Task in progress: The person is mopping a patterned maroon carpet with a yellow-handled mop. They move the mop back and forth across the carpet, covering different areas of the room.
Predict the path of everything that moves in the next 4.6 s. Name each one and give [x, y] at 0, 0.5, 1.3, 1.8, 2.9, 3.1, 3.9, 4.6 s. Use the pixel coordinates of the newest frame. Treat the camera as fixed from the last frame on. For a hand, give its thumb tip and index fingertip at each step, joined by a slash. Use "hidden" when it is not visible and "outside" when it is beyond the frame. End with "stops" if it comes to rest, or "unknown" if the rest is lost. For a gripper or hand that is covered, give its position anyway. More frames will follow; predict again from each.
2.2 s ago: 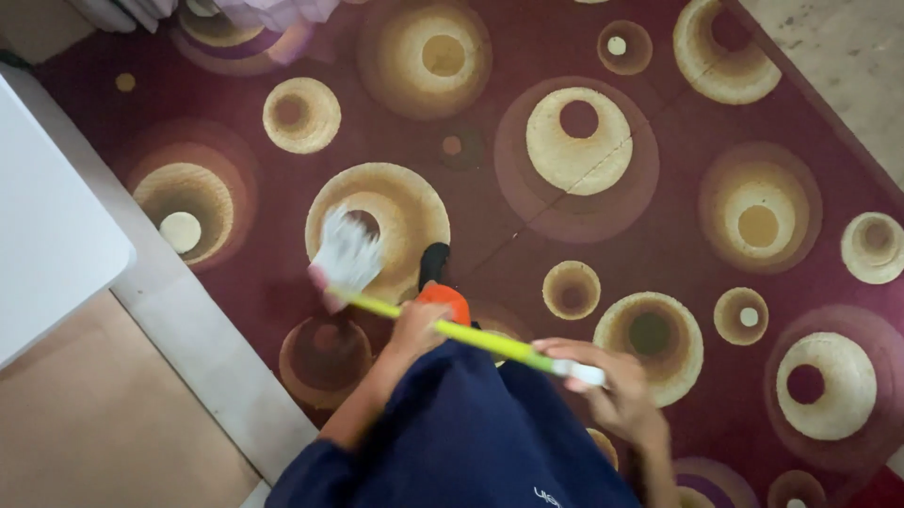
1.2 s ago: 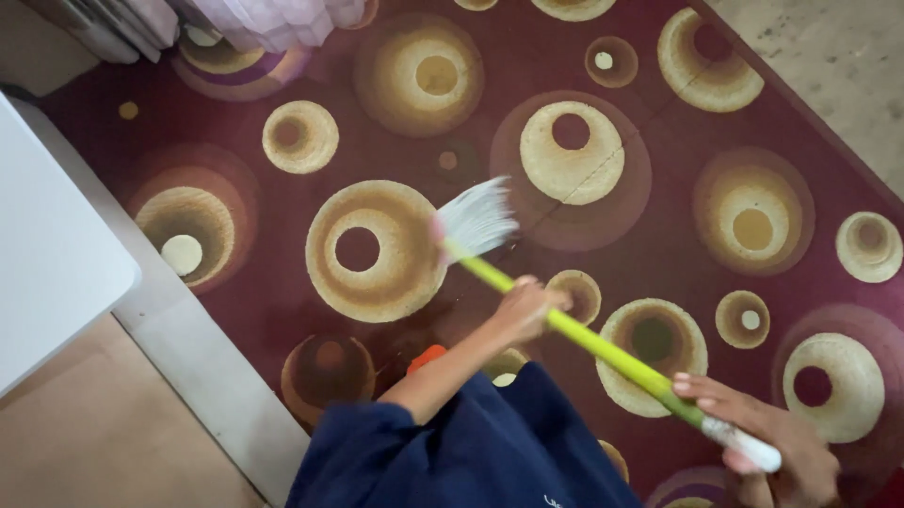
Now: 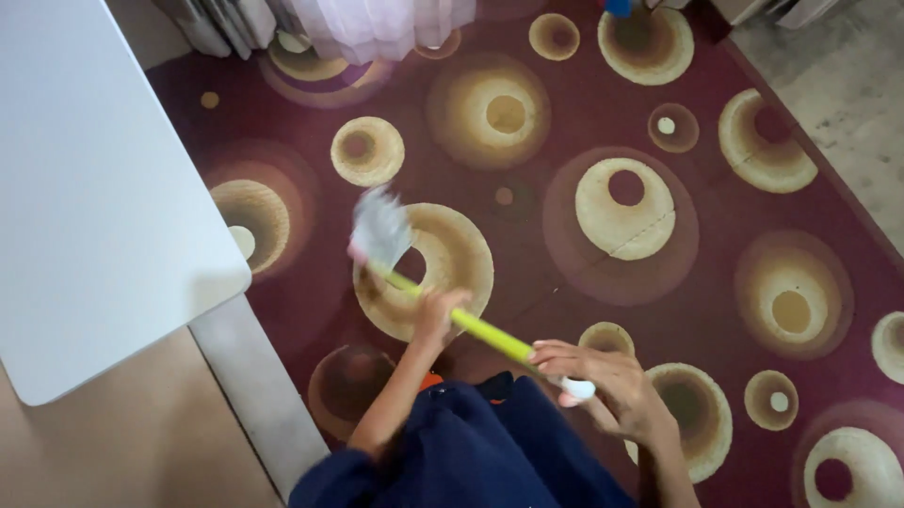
yellow-handled string mop: [460, 317] [452, 342] [420, 344] [549, 299] [658, 309] [674, 261] [556, 244] [576, 129]
left hand: [465, 301]/[472, 297] [451, 353]/[462, 337] [418, 349]/[434, 342] [575, 295]/[579, 299] [633, 318]/[645, 328] [672, 253]/[681, 271] [524, 279]/[529, 271] [538, 167]/[564, 157]
right hand: [559, 391]/[541, 373] [585, 336]/[560, 327] [535, 353]/[514, 341] [574, 444]/[583, 409] [816, 449]/[812, 421] [681, 389]/[697, 357] [732, 263]/[716, 249] [705, 136]/[695, 123]

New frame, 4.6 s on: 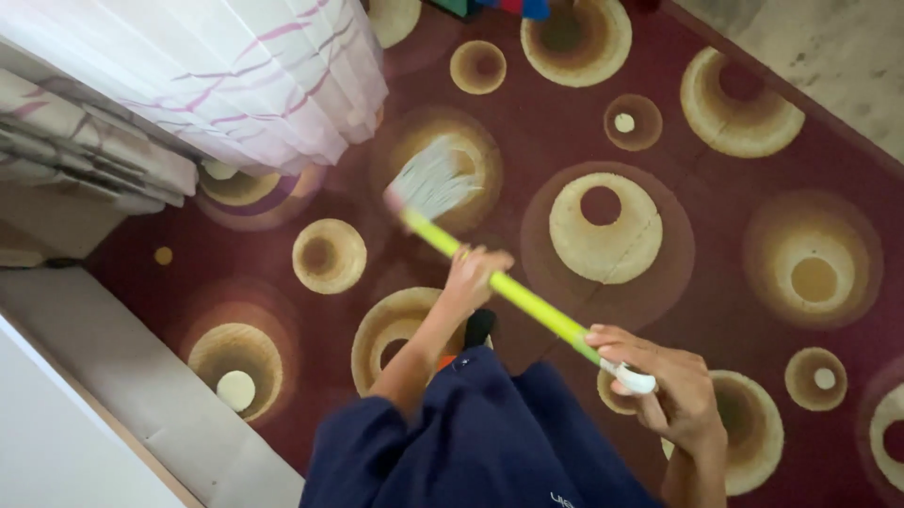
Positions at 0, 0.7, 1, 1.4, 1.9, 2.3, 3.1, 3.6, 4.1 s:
yellow-handled string mop: [500, 282] [588, 311] [617, 288] [498, 357] [652, 379] [642, 441] [671, 431] [448, 441] [451, 455]
left hand: [486, 277]/[508, 264] [583, 300]/[597, 307] [619, 273]/[631, 281] [483, 358]/[492, 352] [628, 343]/[648, 355] [612, 390]/[633, 396] [658, 401]/[684, 410] [455, 419]/[461, 406] [458, 426]/[471, 420]
right hand: [616, 380]/[603, 353] [766, 456]/[761, 393] [718, 474]/[724, 421] [654, 395]/[624, 373] outside outside outside outside outside

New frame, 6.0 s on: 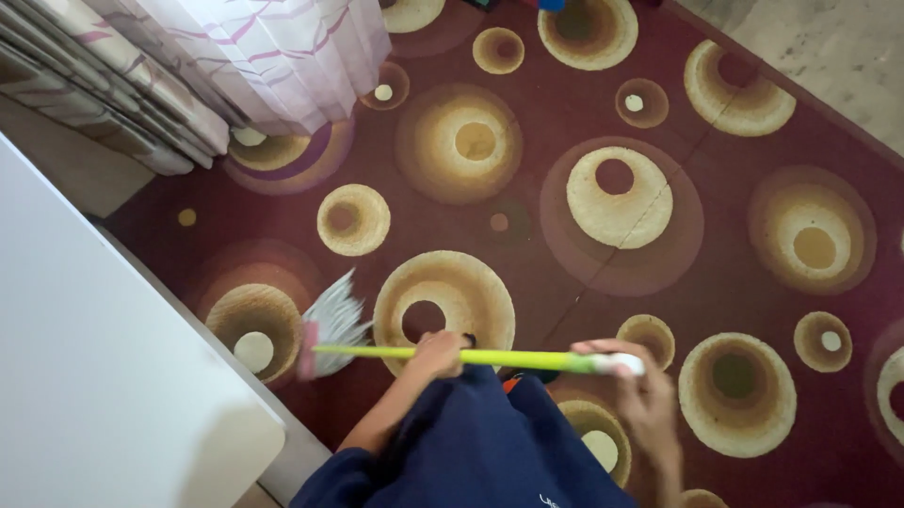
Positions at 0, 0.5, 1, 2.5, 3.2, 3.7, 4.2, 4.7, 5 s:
yellow-handled string mop: [469, 357] [616, 341] [528, 362] [449, 335] [552, 332] [494, 349] [597, 338] [528, 361] [710, 336]
left hand: [458, 361]/[467, 360] [613, 339]/[621, 339] [509, 367]/[519, 367] [436, 335]/[443, 339] [545, 325]/[559, 323] [487, 354]/[495, 354] [590, 327]/[609, 332] [498, 364]/[502, 363] [672, 335]/[683, 335]
right hand: [618, 364]/[597, 352] outside/[754, 468] [724, 453]/[688, 422] [567, 361]/[552, 351] [715, 487]/[693, 444] [631, 402]/[617, 386] [738, 502]/[717, 491] [701, 380]/[662, 374] outside/[889, 436]

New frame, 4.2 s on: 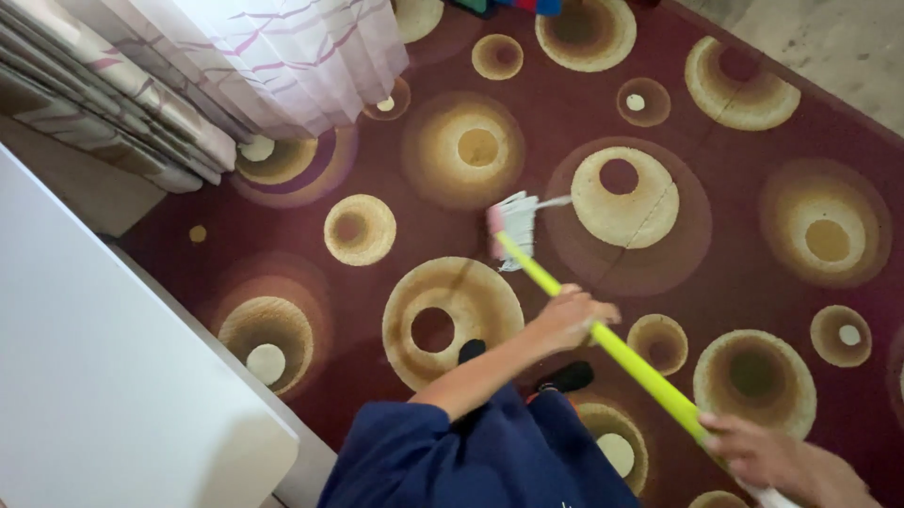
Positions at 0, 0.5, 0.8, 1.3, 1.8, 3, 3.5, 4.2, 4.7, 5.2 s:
yellow-handled string mop: [599, 333] [530, 359] [712, 327] [708, 346] [726, 299] [795, 221] outside [799, 131] [899, 11] [692, 71]
left hand: [591, 323]/[611, 327] [503, 363]/[506, 362] [676, 328]/[687, 328] [664, 352]/[676, 343] [683, 313]/[689, 310] [715, 266]/[721, 258] [856, 162]/[886, 151] [719, 182]/[720, 183] [837, 55]/[855, 45] [627, 134]/[628, 131]
right hand: [744, 493]/[724, 483] [701, 372]/[663, 367] outside/[895, 422] outside outside outside outside outside outside outside

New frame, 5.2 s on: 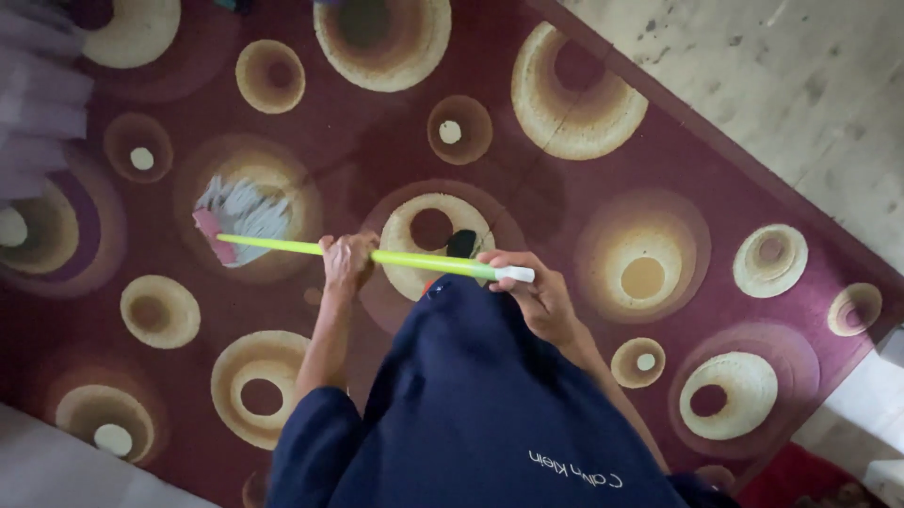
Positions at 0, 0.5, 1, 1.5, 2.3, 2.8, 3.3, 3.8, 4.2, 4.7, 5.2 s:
yellow-handled string mop: [376, 257] [619, 189] [560, 271] [595, 283] [587, 282] [823, 327] [810, 258] [729, 204] [883, 332] [748, 161] [818, 333]
left hand: [377, 251]/[380, 244] [621, 177]/[624, 178] [526, 265]/[548, 257] [547, 282]/[561, 269] [535, 267]/[542, 259] [744, 318]/[757, 313] [716, 258]/[738, 258] [647, 210]/[659, 207] [829, 337]/[825, 346] [654, 171]/[664, 170] [729, 324]/[736, 327]
right hand: [500, 278]/[492, 265] [673, 355]/[684, 331] [720, 414]/[712, 380] [784, 399]/[762, 377] [768, 402]/[756, 382] outside outside outside/[897, 316] outside outside outside

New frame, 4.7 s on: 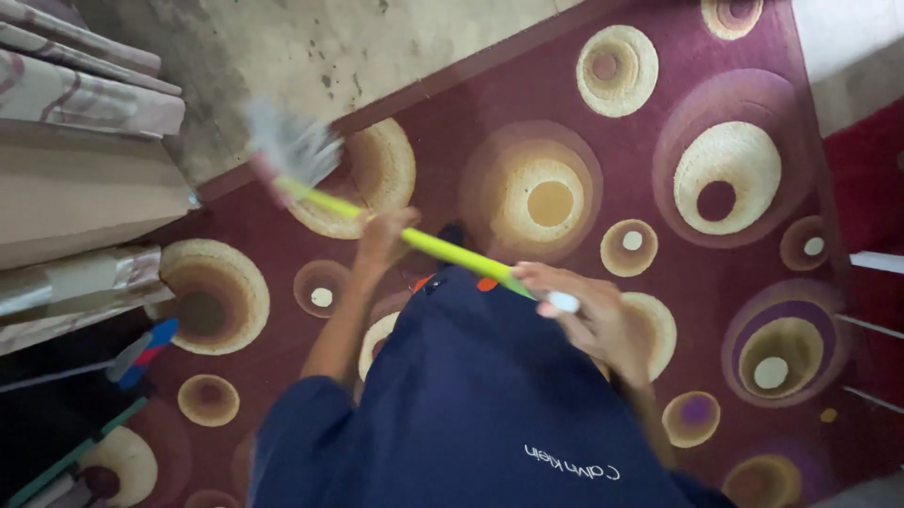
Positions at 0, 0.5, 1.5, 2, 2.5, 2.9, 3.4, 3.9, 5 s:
yellow-handled string mop: [412, 237] [597, 279] [580, 292] [770, 282] [605, 253] [826, 120] [841, 56] [727, 111] [772, 142]
left hand: [412, 238]/[417, 229] [576, 276]/[585, 270] [532, 298]/[539, 285] [728, 278]/[761, 267] [538, 256]/[544, 250] [745, 145]/[763, 135] [758, 91]/[773, 82] [636, 166]/[645, 153] [656, 178]/[666, 163]
right hand: [547, 308]/[532, 295] [788, 456]/[772, 412] [789, 371]/[761, 350] outside/[880, 474] [851, 276]/[824, 261] outside outside outside outside

